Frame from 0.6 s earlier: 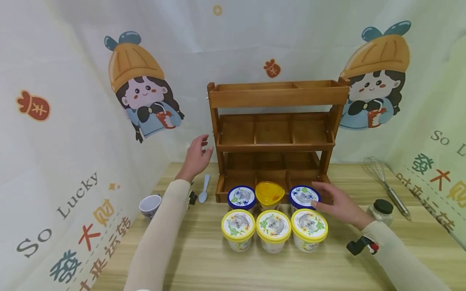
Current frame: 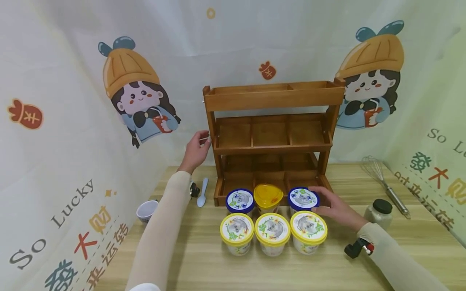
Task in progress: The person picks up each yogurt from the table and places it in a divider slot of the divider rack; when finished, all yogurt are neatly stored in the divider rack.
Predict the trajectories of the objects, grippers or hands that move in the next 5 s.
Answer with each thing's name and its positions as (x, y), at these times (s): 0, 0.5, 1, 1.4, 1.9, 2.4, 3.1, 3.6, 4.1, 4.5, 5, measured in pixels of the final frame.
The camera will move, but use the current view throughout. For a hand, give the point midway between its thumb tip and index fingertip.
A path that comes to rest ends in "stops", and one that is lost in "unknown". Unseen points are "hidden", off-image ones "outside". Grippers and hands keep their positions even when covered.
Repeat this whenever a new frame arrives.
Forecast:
yogurt cup with blue-rimmed lid: (303, 201) (302, 202) (306, 196) (308, 182) (309, 177) (307, 181) stops
right hand: (299, 194) (296, 194) (300, 188) (302, 175) (303, 169) (301, 175) (301, 178) (304, 183) (302, 195) (299, 211) (300, 220)

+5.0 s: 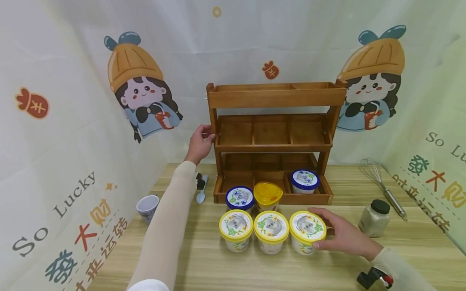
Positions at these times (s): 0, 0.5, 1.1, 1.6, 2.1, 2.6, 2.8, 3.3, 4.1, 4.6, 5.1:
yogurt cup with yellow-rimmed lid: (307, 231) (309, 219) (307, 197) (301, 183) (292, 173) (279, 170) (275, 170) (270, 171) (269, 172) stops
right hand: (299, 219) (301, 207) (300, 188) (294, 175) (285, 166) (275, 164) (271, 165) (264, 168) (263, 171) (263, 166) (264, 170)

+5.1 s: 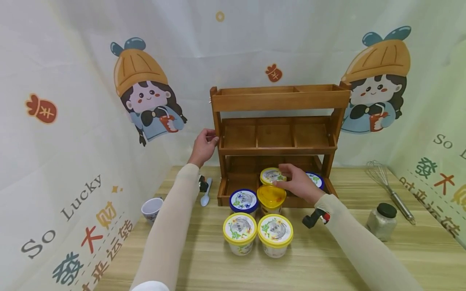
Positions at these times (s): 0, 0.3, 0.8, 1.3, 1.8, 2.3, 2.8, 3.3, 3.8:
yogurt cup with solid yellow lid: (271, 200) (271, 200) (271, 199) (272, 199) (276, 194) (274, 182) (265, 169) (253, 166) (246, 172)
right hand: (268, 172) (265, 181) (263, 189) (264, 190) (266, 186) (265, 174) (257, 162) (246, 161) (239, 167)

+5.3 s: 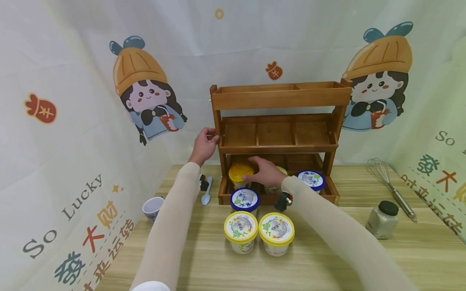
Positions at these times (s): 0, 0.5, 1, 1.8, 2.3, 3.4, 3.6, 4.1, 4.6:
yogurt cup with yellow-rimmed lid: (276, 234) (276, 234) (276, 234) (276, 234) (276, 234) (286, 203) (293, 191) (310, 150) (317, 128)
right hand: (240, 166) (246, 170) (259, 180) (270, 211) (271, 221) (280, 194) (287, 183) (304, 146) (310, 126)

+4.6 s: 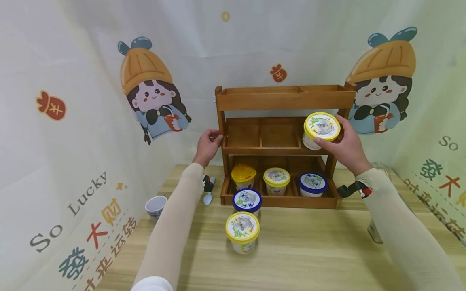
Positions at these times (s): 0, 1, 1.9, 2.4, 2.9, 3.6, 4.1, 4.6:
right hand: (314, 128) (313, 133) (319, 153) (299, 175) (277, 193) (251, 212) (239, 219) (238, 221)

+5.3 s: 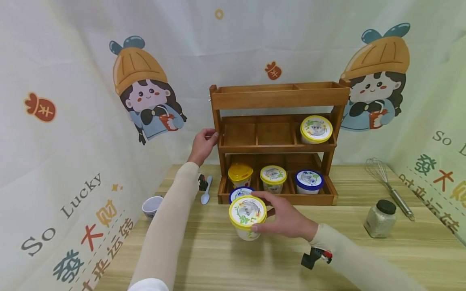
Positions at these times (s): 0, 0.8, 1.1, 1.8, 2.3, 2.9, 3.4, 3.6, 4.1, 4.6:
yogurt cup with yellow-rimmed lid: (248, 217) (265, 171) (269, 148) (272, 125) (273, 129) stops
right hand: (244, 205) (261, 164) (265, 145) (268, 124) (268, 128) (270, 132) (275, 143) (272, 152) (253, 176) (240, 190)

